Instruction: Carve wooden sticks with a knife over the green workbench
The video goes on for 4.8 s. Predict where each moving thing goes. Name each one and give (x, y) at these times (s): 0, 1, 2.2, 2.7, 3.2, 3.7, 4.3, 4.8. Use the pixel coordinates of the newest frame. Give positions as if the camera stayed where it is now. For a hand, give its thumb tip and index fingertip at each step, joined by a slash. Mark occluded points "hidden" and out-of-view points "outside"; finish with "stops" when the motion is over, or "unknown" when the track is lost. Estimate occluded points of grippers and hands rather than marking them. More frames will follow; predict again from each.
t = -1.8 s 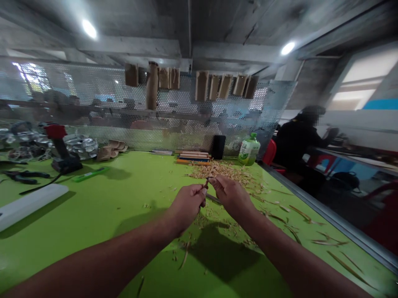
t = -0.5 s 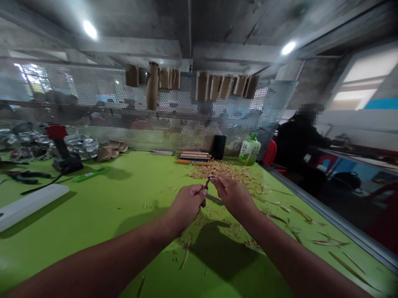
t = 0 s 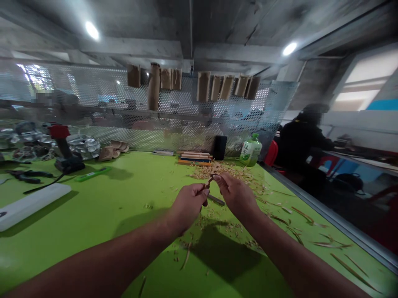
red and black utility knife: (215, 176) (213, 178) (212, 180) (215, 178) (230, 204) (215, 178) stops

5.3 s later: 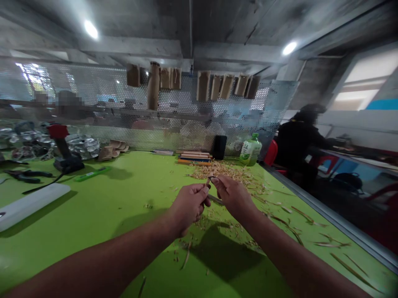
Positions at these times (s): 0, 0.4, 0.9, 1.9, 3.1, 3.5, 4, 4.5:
red and black utility knife: (213, 178) (213, 178) (212, 180) (213, 177) (214, 177) (214, 177) (214, 177) (221, 190)

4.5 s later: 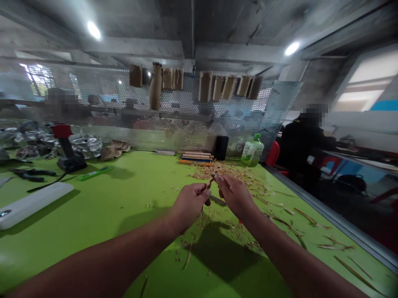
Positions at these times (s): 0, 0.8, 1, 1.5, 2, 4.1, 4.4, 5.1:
thin carved wooden stick: (210, 183) (210, 179) (211, 176) (209, 171) (209, 177) (208, 179) (208, 178) (210, 176)
red and black utility knife: (222, 190) (228, 184) (229, 183) (227, 181) (217, 177) (224, 194) (216, 177) (217, 178)
left hand: (210, 191)/(209, 202) (216, 190)/(216, 188) (213, 188)/(213, 183) (206, 185)/(209, 180) (210, 189)/(211, 179) stops
right hand: (216, 176)/(219, 190) (217, 180)/(218, 182) (218, 179)/(221, 179) (220, 178)/(222, 182) (216, 180)/(217, 188) (212, 181)/(219, 193) (214, 181)/(217, 189) (215, 180)/(220, 191)

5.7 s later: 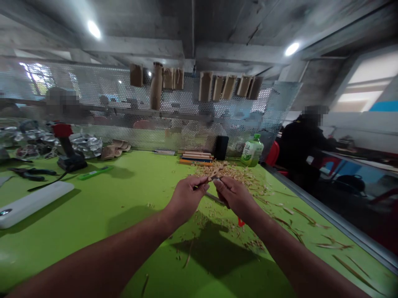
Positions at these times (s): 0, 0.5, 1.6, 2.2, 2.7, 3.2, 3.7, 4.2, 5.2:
red and black utility knife: (226, 195) (223, 187) (220, 178) (217, 178) (223, 177) (218, 178) stops
right hand: (214, 180)/(221, 195) (214, 181)/(221, 194) (217, 180)/(222, 191) (215, 181)/(221, 193) (219, 177)/(224, 191) (215, 181)/(221, 192) (214, 180)/(221, 193) (216, 179)/(222, 191) (216, 181)/(213, 182)

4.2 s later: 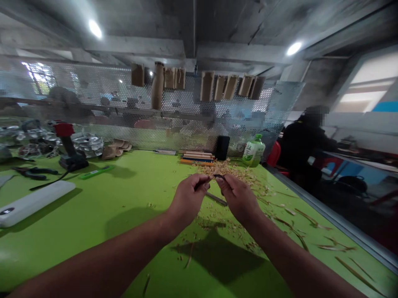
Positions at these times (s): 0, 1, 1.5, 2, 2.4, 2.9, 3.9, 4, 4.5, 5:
red and black utility knife: (220, 177) (219, 178) (219, 182) (219, 183) (218, 184) (214, 182) (226, 183) (226, 183) (220, 180) (226, 177)
left hand: (210, 184)/(213, 181) (214, 181)/(215, 178) (212, 177)/(216, 173) (213, 180)/(219, 176) (215, 184)/(217, 179) (215, 184)/(217, 182) (211, 180)/(212, 184) (210, 179)/(213, 181) (212, 179)/(213, 191) (215, 183)/(214, 186)
right hand: (217, 179)/(223, 192) (218, 181)/(214, 182) (217, 185)/(214, 184) (216, 185)/(215, 185) (216, 187)/(218, 188) (216, 186)/(216, 189) (218, 181)/(219, 179) (220, 180)/(223, 181) (218, 183)/(218, 189) (223, 178)/(222, 185)

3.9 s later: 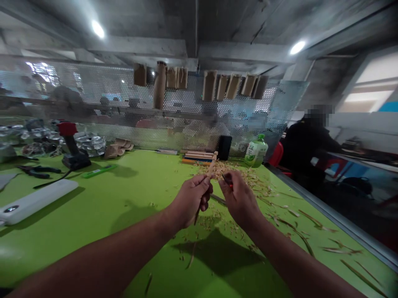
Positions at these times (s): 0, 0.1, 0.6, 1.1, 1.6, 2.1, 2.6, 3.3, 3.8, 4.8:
red and black utility knife: (228, 183) (228, 183) (223, 180) (229, 177) (223, 179) (223, 179) (223, 178) (233, 210) (235, 213) (228, 199)
left hand: (213, 180)/(214, 184) (212, 179)/(215, 181) (214, 179)/(215, 191) (217, 183)/(217, 186) (216, 185)/(211, 177) (214, 186)/(215, 179) (214, 185)/(212, 181) (215, 182)/(215, 179) (206, 170)/(208, 174) (206, 171)/(205, 169)
right hand: (220, 181)/(221, 179) (222, 180)/(225, 181) (220, 183)/(220, 189) (225, 179)/(225, 185) (220, 182)/(218, 183) (219, 182)/(221, 189) (221, 181)/(224, 189) (218, 181)/(221, 196) (222, 180)/(221, 193) (214, 185)/(219, 189)

